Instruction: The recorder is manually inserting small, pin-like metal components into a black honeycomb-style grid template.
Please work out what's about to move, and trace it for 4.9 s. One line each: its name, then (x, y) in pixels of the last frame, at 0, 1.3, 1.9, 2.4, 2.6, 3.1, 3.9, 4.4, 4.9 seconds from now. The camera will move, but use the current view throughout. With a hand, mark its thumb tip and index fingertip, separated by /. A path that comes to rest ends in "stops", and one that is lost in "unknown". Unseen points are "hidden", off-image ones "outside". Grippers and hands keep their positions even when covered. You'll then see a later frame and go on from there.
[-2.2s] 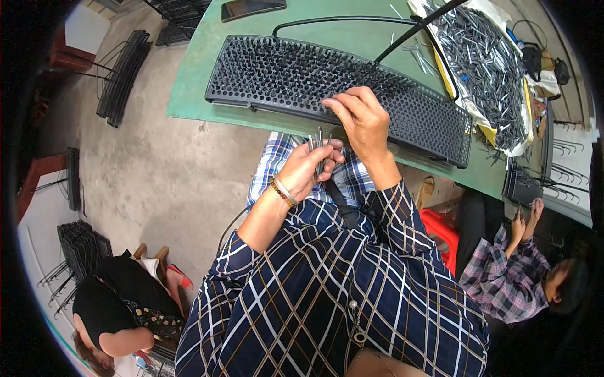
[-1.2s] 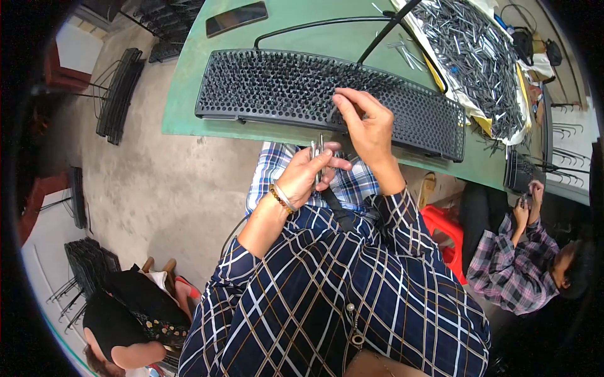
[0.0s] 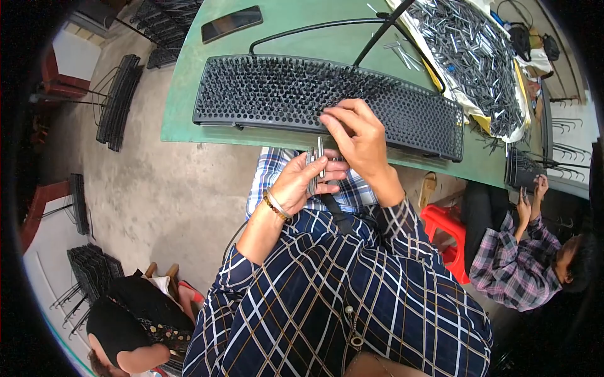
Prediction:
small bunch of metal pins: (315, 165) (310, 168) (313, 170) (315, 172) (316, 172) (319, 172) (321, 169) (344, 158) (345, 157)
left hand: (323, 157)/(336, 155) (320, 153)/(334, 153) (324, 162)/(334, 157) (327, 163)/(336, 158) (328, 164)/(337, 159) (329, 165)/(341, 160) (330, 163)/(341, 160) (356, 155)/(366, 161) (357, 156)/(366, 159)
right hand: (326, 124)/(329, 114) (339, 113)/(340, 109) (335, 115)/(335, 108) (333, 121)/(334, 107) (330, 122)/(330, 109) (333, 119)/(334, 104) (332, 142)/(333, 135) (375, 128)/(370, 125) (376, 93)/(375, 87)

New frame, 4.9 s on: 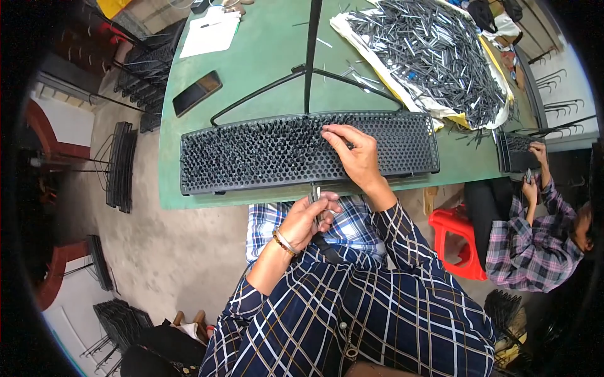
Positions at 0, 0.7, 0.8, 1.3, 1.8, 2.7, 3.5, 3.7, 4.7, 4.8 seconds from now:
right hand: (329, 136)/(328, 129) (322, 146)/(323, 138) (321, 145)/(323, 138) (319, 145)/(323, 140) (322, 141)/(325, 135) (319, 182)/(319, 177) (326, 144)/(326, 136) (324, 148)/(325, 139) (322, 148)/(323, 141) (322, 151)/(323, 144)

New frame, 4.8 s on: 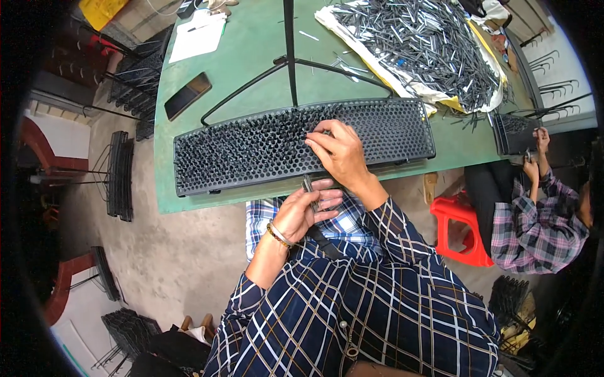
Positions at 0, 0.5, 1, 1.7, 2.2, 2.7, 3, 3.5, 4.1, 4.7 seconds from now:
right hand: (314, 142)/(314, 135) (313, 178)/(311, 175) (326, 128)/(326, 123) (317, 139)/(318, 135) (310, 150)/(310, 143) (308, 179)/(306, 171) (310, 166)/(310, 164) (304, 152)/(305, 142) (308, 162)/(309, 152) (448, 137)/(448, 135)

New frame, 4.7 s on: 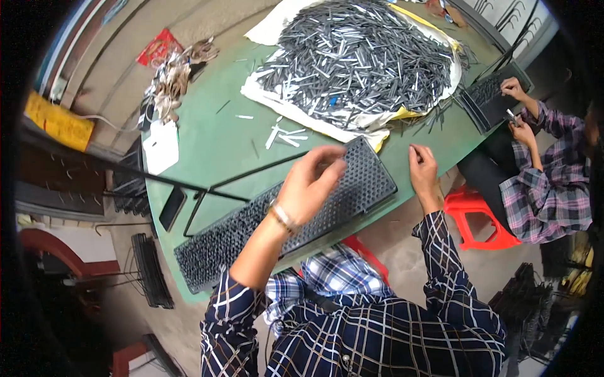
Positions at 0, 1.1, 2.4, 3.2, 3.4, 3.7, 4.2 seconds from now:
large bunch of metal pins: hidden hidden hidden hidden (345, 42) (346, 24) (334, 54)
left hand: (340, 165)/(342, 154) (353, 52)/(341, 30) (353, 52)/(346, 40) (352, 58)/(347, 44) (353, 58)/(345, 44) (350, 38)/(340, 35) (333, 38)/(337, 43)
right hand: (414, 150)/(414, 148) (412, 165)/(412, 160) stops

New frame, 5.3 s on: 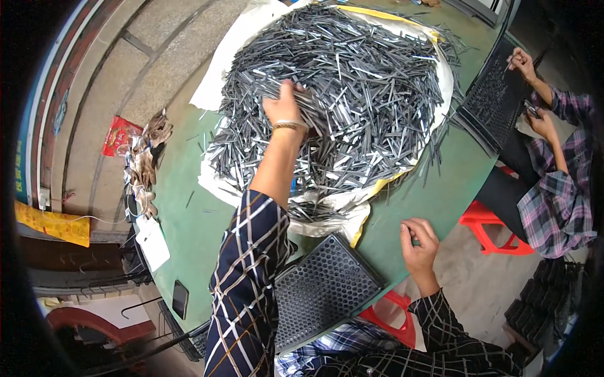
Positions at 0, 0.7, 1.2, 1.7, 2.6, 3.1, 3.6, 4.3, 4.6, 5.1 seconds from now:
black honeycomb grid rack: (269, 313) (269, 313) (269, 313) (269, 313) (269, 313) (269, 313) (292, 275) (271, 304) (260, 318) (260, 318)
large bunch of metal pins: (294, 102) (297, 120) (306, 145) (295, 169) (321, 356) (300, 366) (277, 365) (288, 349) (295, 348) (296, 346)
left hand: (291, 79)/(289, 83) (296, 94)/(298, 99) (324, 132)/(312, 129) (308, 155)/(301, 149) (334, 360)/(337, 351) (306, 369)/(311, 360) (279, 370)/(284, 359) (291, 353)/(296, 340) (300, 351)/(303, 339) (303, 348)/(305, 337)
right hand: (406, 227)/(406, 224) (406, 190)/(396, 179) (335, 128)/(316, 133) (322, 143)/(301, 145) (326, 321)/(311, 307) (282, 345)/(281, 339) (368, 239)/(381, 219) (346, 277)/(358, 256) (292, 325)/(293, 318) (293, 336)/(294, 327)

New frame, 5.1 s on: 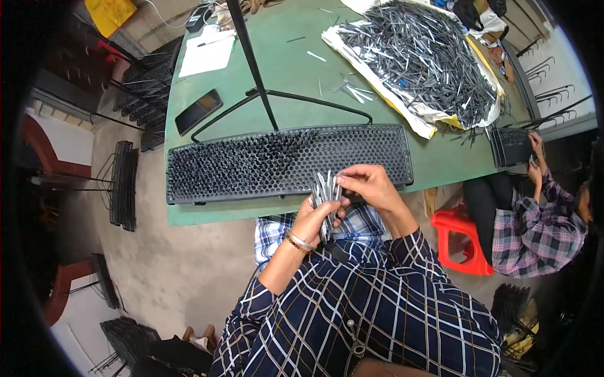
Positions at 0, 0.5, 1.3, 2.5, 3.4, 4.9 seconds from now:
flat metal pin: (339, 188) (339, 151) (342, 155) hidden hidden hidden
left hand: (337, 203)/(341, 194) (332, 200)/(333, 192) (328, 199)/(331, 201) (332, 194)/(334, 191) (335, 199)/(338, 197) (336, 201)/(339, 198)
right hand: (340, 180)/(338, 178) (348, 137)/(345, 135) (349, 143)/(347, 137) (331, 173)/(330, 172) (340, 124)/(339, 120) (338, 126)/(339, 121)

